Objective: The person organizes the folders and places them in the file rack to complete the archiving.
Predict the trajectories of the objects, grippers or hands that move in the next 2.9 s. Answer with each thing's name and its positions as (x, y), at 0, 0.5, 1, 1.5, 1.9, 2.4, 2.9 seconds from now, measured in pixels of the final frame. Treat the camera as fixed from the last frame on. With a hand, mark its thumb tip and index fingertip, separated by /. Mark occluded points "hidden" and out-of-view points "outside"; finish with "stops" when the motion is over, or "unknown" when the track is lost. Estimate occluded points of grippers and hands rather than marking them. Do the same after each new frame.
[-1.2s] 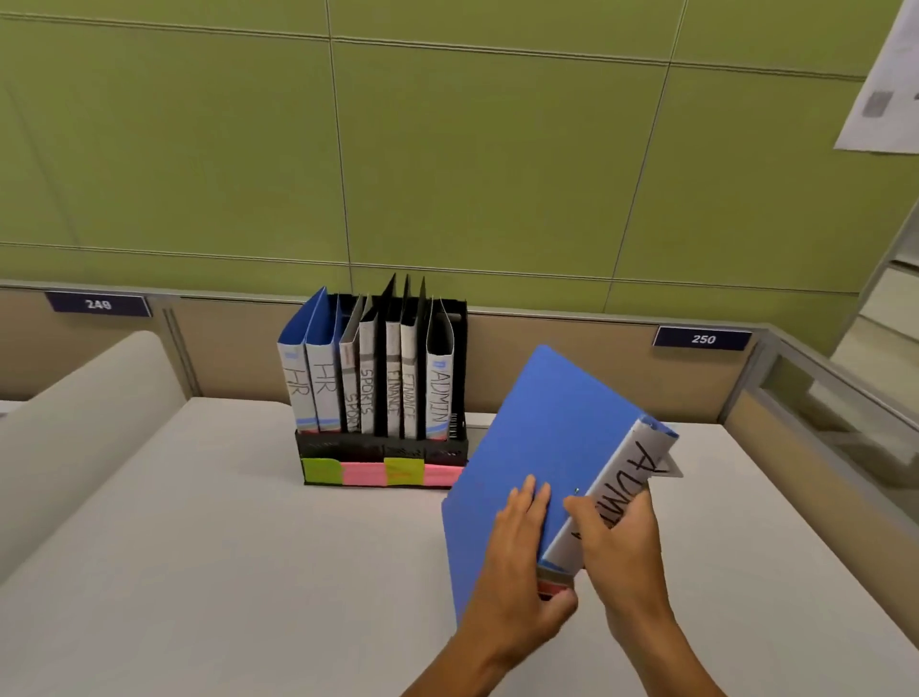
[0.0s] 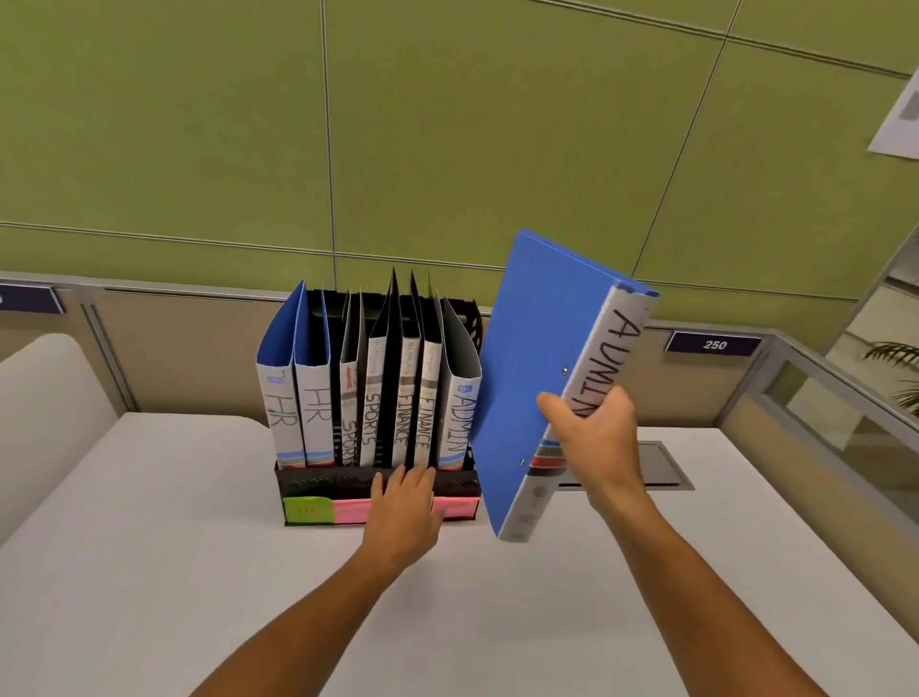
blue ADMIN binder: (557, 374) (489, 344) (485, 332) (478, 359) (472, 378) (479, 390) (473, 403)
left hand: (444, 502)/(432, 464) (437, 509)/(432, 471) (439, 510)/(430, 470) (439, 510)/(429, 466) (438, 511)/(430, 466) (438, 510)/(430, 464) (437, 522)/(429, 471)
right hand: (542, 396)/(566, 392) (475, 366)/(502, 340) (473, 366)/(500, 346) (462, 397)/(497, 361) (430, 309)/(448, 281) (438, 334)/(461, 321) (455, 327)/(449, 316)

